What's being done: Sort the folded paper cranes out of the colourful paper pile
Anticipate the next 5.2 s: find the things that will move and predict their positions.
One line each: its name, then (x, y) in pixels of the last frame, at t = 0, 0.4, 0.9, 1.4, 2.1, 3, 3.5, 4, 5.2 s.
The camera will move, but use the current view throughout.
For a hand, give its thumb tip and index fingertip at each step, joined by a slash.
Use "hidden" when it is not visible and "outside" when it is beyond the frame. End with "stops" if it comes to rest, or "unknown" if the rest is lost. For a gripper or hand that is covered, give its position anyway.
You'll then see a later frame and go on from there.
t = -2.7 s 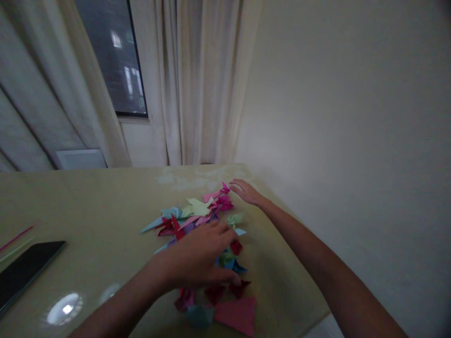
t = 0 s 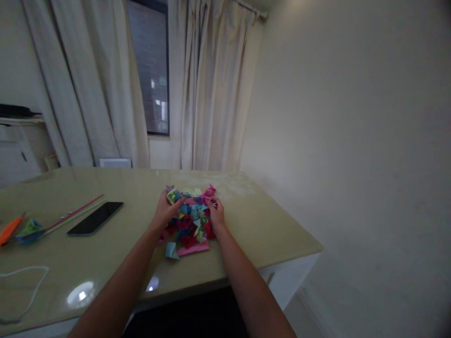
pile of colourful origami: (189, 221) (186, 223) (188, 227) (187, 227) (190, 230) (164, 213) (154, 215) (151, 219) (142, 224)
pale green paper crane: (197, 192) (197, 192) (197, 192) (197, 192) (197, 192) (197, 192) (197, 192) (185, 187) (186, 205)
magenta paper crane: (211, 191) (211, 191) (211, 191) (212, 191) (214, 192) (203, 191) (196, 191) hidden hidden
left hand: (185, 198)/(176, 188) (181, 201)/(175, 196) (197, 207)/(193, 198) (200, 178)/(196, 170) (196, 222)/(199, 215) (195, 237)/(203, 223) (176, 220)/(182, 209) (213, 230)/(218, 216) (183, 212)/(185, 205)
right hand: (207, 200)/(207, 200) (205, 202)/(202, 199) (198, 200)/(197, 199) (201, 174)/(201, 173) (210, 193)/(210, 193) unknown

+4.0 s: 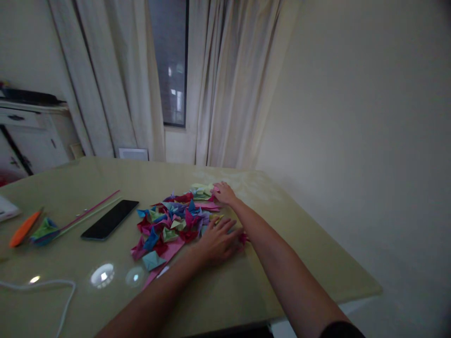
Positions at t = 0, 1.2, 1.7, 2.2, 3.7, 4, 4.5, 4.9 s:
pile of colourful origami: (168, 226) (158, 232) (156, 234) (151, 235) (143, 248) stops
pale green paper crane: (204, 189) (214, 227) (214, 227) (207, 227) (226, 253) (216, 265) (234, 282) (236, 284)
pink paper plane: hidden hidden (218, 238) (217, 233) (227, 217) (228, 212) (221, 215) (216, 213)
left hand: (237, 246)/(243, 230) (202, 222)/(204, 213) (213, 223)/(210, 219) (209, 223)/(206, 222) (199, 205)/(202, 201) (198, 203)/(196, 202) (205, 208)/(201, 199) (210, 211)/(207, 201)
right hand: (209, 191)/(211, 185) (225, 220)/(224, 212) (219, 240)/(217, 232) (222, 234)/(222, 231) (234, 227)/(236, 228) (235, 221)/(235, 219) (227, 235)/(216, 227) (218, 235)/(223, 232)

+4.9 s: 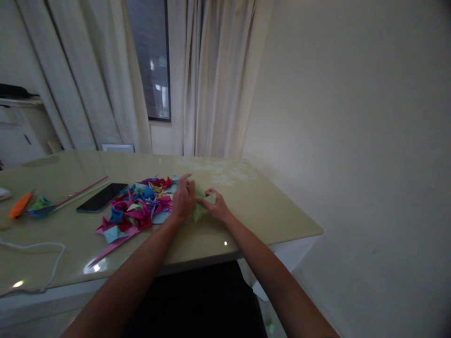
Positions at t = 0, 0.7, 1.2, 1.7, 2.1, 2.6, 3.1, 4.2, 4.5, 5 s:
pale green paper crane: (199, 201) (212, 187) (220, 177) stops
pink paper plane: (197, 183) (190, 181) (197, 184) (214, 178) (219, 185) (218, 206) (223, 227) (232, 227) stops
small yellow paper crane: hidden hidden hidden hidden hidden hidden (203, 192) (223, 204) stops
magenta paper crane: hidden hidden hidden hidden hidden hidden hidden (197, 190) (199, 187) (213, 191)
left hand: (191, 182)/(189, 175) (204, 187)/(204, 185) unknown
right hand: (198, 199)/(204, 199) (215, 186)/(217, 186) (219, 178)/(219, 182) (214, 185)/(212, 188) (221, 186)/(224, 181) (222, 203)/(219, 201) (225, 221)/(223, 212) (220, 191)/(222, 187) (220, 204)/(218, 202) (218, 209)/(218, 195)

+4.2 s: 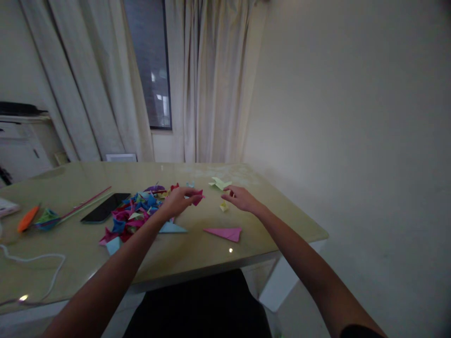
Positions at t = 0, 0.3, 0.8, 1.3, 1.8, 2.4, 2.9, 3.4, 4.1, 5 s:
magenta paper crane: (197, 197) (199, 194) (213, 198) (215, 202) (234, 186) (234, 194) (223, 195) (219, 194) stops
light blue paper crane: (190, 185) (190, 185) (190, 185) (190, 185) (190, 185) (190, 185) (190, 185) (190, 185) hidden (220, 191)
left hand: (201, 196)/(200, 200) (202, 192)/(200, 196) (216, 197)/(213, 193) (212, 204)/(211, 194) (218, 212)/(221, 200) (231, 238)/(224, 239) (231, 235)/(229, 232) (235, 231)/(232, 228) (194, 196)/(199, 186) (212, 199)/(216, 196)
right hand: (221, 198)/(223, 193) (221, 211)/(219, 208) (220, 216)/(219, 201) (219, 214)/(221, 196) (232, 189)/(230, 187) (233, 197)/(230, 192) (222, 198)/(219, 191) (223, 197)/(222, 195) (230, 196)/(227, 187) (219, 196)/(219, 195)

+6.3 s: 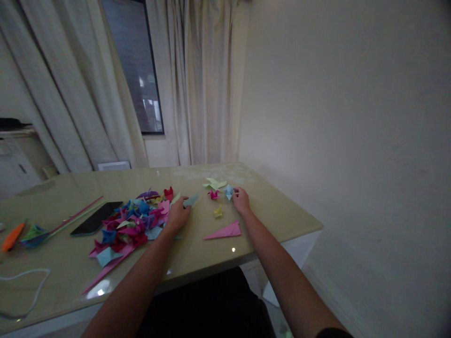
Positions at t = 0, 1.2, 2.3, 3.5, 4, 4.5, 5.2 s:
light blue paper plane: (190, 201) (211, 195) (213, 195) (214, 201) stops
left hand: (189, 205)/(189, 199) (208, 205)/(208, 210) (205, 205)/(209, 193) (204, 206)/(210, 200) (205, 206)/(209, 204) stops
right hand: (234, 192)/(232, 189) (213, 195)/(213, 197) (214, 194)/(217, 203) (211, 198)/(213, 206) stops

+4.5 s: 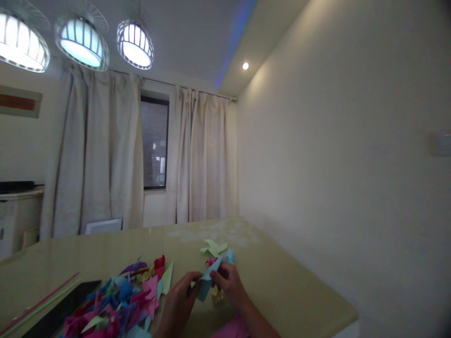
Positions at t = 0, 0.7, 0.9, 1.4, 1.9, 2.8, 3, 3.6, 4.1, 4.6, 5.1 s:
light blue paper plane: (210, 277) (210, 278) (210, 277) (233, 284) (242, 296) (251, 304) (238, 321) (225, 319) (221, 317) (218, 329) (224, 329)
pale green paper plane: (166, 280) (166, 280) (166, 280) (167, 274) (181, 281) (184, 266) (181, 266) (180, 265) (184, 265) (187, 267) (208, 286)
left hand: (199, 282)/(203, 281) (198, 282)/(202, 282) (198, 286)/(203, 279) (175, 287)/(175, 285) (180, 288)/(176, 284) (182, 270)/(181, 269) (178, 266)/(179, 259) (176, 262)/(175, 261) (181, 263)/(178, 263) (186, 266)/(181, 251) (206, 281)/(198, 262)
right hand: (209, 272)/(209, 279) (210, 271)/(211, 284) (210, 269)/(212, 281) (238, 270)/(243, 280) (245, 292)/(250, 297) (249, 301)/(242, 293) (246, 311)/(235, 304) (244, 314)/(232, 306) (237, 320)/(229, 317) (232, 328)/(230, 333) (223, 293)/(225, 282)

